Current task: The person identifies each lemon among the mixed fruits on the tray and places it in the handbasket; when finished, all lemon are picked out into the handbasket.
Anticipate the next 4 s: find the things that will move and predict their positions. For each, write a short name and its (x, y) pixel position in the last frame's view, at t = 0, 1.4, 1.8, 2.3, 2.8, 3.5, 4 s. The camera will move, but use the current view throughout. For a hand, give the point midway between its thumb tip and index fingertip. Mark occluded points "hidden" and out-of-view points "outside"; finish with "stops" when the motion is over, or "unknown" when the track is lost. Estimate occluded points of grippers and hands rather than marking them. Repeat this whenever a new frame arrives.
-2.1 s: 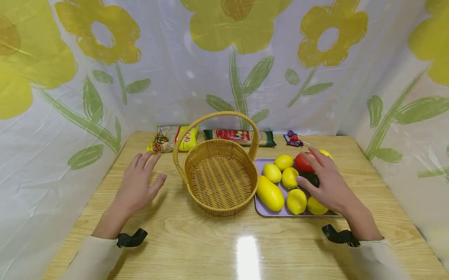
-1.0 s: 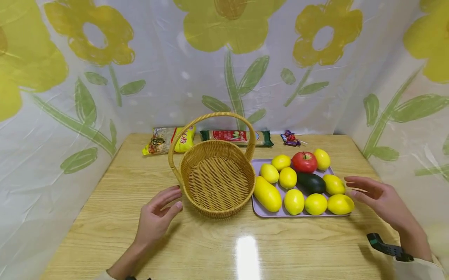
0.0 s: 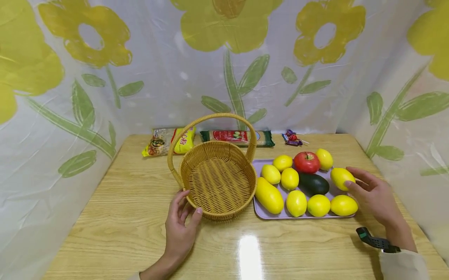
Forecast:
yellow lemon: (342, 179) (223, 201) stops
yellow lemon: (324, 159) (324, 159) (324, 159) (325, 163) (322, 150) (245, 187) (219, 200)
right hand: (338, 175) (265, 172) (318, 150) (315, 160) (313, 148) (238, 184) (222, 197)

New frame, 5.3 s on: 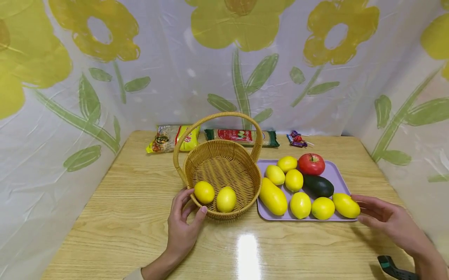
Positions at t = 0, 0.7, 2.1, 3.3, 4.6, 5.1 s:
yellow lemon: (346, 205) (344, 192) (250, 190) (225, 204) stops
right hand: (346, 205) (339, 189) (244, 187) (239, 199) (321, 203) (317, 206)

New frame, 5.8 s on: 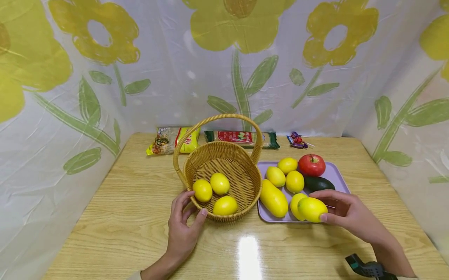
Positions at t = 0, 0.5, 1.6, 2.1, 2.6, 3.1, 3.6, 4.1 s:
yellow lemon: (313, 209) (275, 191) (240, 195) (236, 194) stops
yellow lemon: (297, 206) (297, 206) (297, 206) (297, 206) (297, 206) (303, 206) (305, 203) (286, 189)
right hand: (308, 203) (269, 187) (239, 195) (298, 199) (309, 206) (294, 202) (297, 198) (280, 186)

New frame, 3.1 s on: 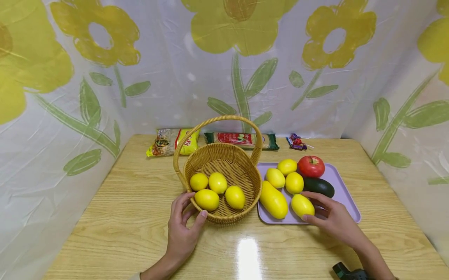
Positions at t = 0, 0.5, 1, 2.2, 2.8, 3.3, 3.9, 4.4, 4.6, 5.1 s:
yellow lemon: (302, 207) (305, 204) (286, 190) (220, 206) (233, 195) stops
right hand: (294, 204) (297, 199) (279, 187) (213, 203) (272, 193) (298, 192) (286, 185) (286, 183) (285, 182) (290, 178)

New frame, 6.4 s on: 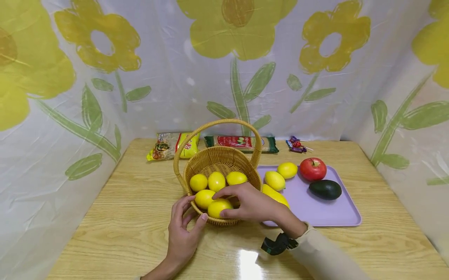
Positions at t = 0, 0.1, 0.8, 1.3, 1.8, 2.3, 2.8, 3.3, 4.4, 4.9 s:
yellow lemon: (274, 180) (274, 180) (274, 180) (274, 180) (271, 181) (282, 175) (251, 193) (228, 209) (235, 207) (235, 207)
right hand: (213, 206) (213, 204) (271, 176) (269, 180) (265, 178) (277, 174) (244, 189) (223, 205) (276, 165) (273, 169)

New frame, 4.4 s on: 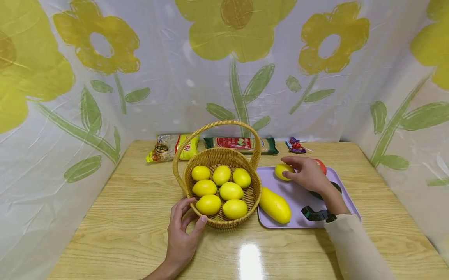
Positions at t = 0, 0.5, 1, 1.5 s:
yellow lemon: (283, 172) (280, 174) (281, 163) (258, 188)
right hand: (276, 166) (273, 170) (276, 160) (252, 183)

